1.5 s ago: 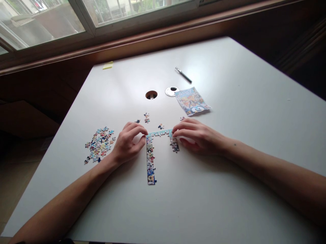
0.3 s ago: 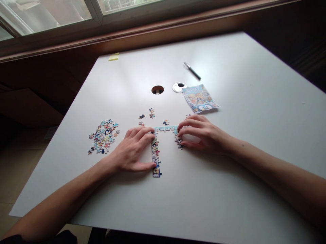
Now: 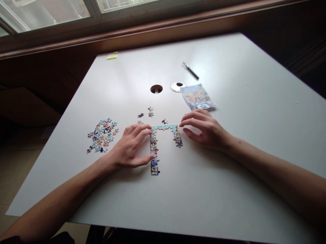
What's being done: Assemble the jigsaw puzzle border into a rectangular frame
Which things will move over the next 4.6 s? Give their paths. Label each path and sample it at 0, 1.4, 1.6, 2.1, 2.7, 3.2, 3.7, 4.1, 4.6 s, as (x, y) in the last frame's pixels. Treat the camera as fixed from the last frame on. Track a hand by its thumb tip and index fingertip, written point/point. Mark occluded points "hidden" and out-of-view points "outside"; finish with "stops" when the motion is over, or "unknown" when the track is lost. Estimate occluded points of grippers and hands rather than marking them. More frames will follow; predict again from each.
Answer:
orange multicolored puzzle piece: (140, 123) (141, 122) (153, 124) (159, 127) (181, 149) stops
left hand: (153, 156)/(154, 136) (142, 122)/(141, 123) (152, 125)/(154, 123) (157, 130)/(158, 128) (180, 149)/(182, 148) (177, 150)/(180, 148) (178, 152)/(181, 152) (177, 152)/(181, 151) (175, 154)/(176, 154)
right hand: (186, 130)/(181, 129) (190, 122)/(184, 121) (190, 123)/(184, 121) (190, 124)/(184, 122) (187, 125)/(183, 123) (181, 136)/(180, 134) stops

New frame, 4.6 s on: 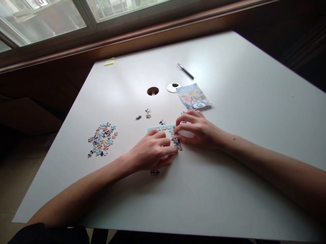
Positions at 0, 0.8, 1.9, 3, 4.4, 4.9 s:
left hand: (173, 153)/(175, 153) (149, 143)/(151, 138) (150, 145)/(152, 140) (149, 142)/(150, 140) (148, 120)/(151, 120) (148, 121)/(148, 121)
right hand: (179, 136)/(177, 134) (183, 127)/(178, 125) (186, 122)/(186, 120) (186, 120)/(182, 114) (189, 116)/(185, 113) (191, 117)/(186, 114)

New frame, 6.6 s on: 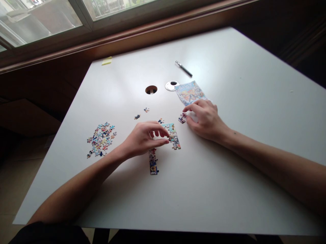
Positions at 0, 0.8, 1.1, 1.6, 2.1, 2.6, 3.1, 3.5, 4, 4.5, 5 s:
teal multicolored puzzle piece: (170, 139) (179, 153) stops
pink puzzle piece: (182, 120) (182, 120) (182, 120) (182, 120) (182, 120) (182, 120) (182, 120) (182, 120) (182, 119) (174, 138) (169, 152)
left hand: (169, 141)/(168, 139) (178, 155)/(177, 152) (177, 154)/(176, 152) (177, 155)/(176, 152) (177, 155)/(176, 152) (175, 152)/(178, 152) (175, 153)/(179, 151) (178, 154)/(180, 151) (155, 140)/(159, 143) (156, 149)/(159, 148) (171, 158)/(169, 150)
right hand: (189, 115)/(184, 113) (189, 115)/(184, 113) (189, 115)/(184, 113) (189, 116)/(184, 113) (189, 116)/(184, 113) (189, 116)/(184, 113) (189, 115)/(184, 112) (189, 115)/(184, 112) (188, 116)/(187, 114) (178, 139)/(173, 137) (171, 150)/(175, 147)

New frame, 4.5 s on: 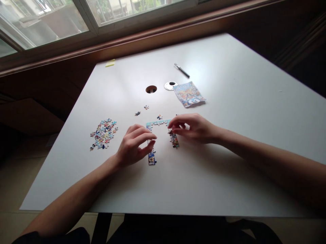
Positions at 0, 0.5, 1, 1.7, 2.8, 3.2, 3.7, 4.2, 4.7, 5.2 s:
pink puzzle piece: (171, 131) (166, 143) (164, 142) (160, 138) (145, 129) (142, 120) stops
left hand: (154, 141)/(157, 139) (167, 149)/(166, 141) (161, 141)/(162, 142) (157, 140)/(158, 140) (143, 130)/(145, 129) (139, 119)/(141, 121) (139, 113)/(141, 113) (132, 111)/(139, 110) (139, 116)/(140, 118) (141, 120)/(143, 121)
right hand: (174, 132)/(170, 130) (168, 141)/(171, 139) (166, 147)/(163, 141) (167, 130)/(169, 126) (185, 110)/(182, 109) (185, 111)/(181, 110) (186, 112)/(180, 111) (181, 118)/(180, 116) stops

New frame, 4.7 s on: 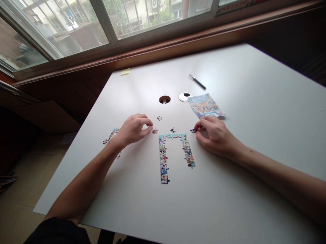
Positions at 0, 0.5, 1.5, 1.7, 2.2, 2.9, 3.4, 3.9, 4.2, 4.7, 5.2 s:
pink puzzle piece: (155, 131) (154, 132) (180, 156) (186, 164) (193, 169) (193, 177) stops
left hand: (152, 127)/(153, 129) (154, 132)/(156, 132) (181, 159)/(183, 155) (190, 173)/(186, 164) (198, 180)/(193, 167) (198, 188)/(194, 168) (171, 148)/(172, 150) (165, 146)/(165, 146) (165, 145)/(164, 146) (161, 143)/(159, 144) (160, 143)/(158, 143)

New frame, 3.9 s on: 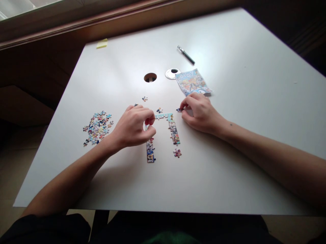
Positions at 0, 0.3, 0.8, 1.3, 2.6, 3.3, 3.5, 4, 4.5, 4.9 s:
left hand: (150, 127)/(150, 127) (149, 126)/(148, 126) (144, 123)/(142, 125) (143, 124)/(141, 124) (143, 125)/(139, 124) (143, 124)/(140, 123) (142, 124)/(141, 123) (136, 112)/(137, 112) (129, 111)/(134, 100) (134, 108)/(139, 102)

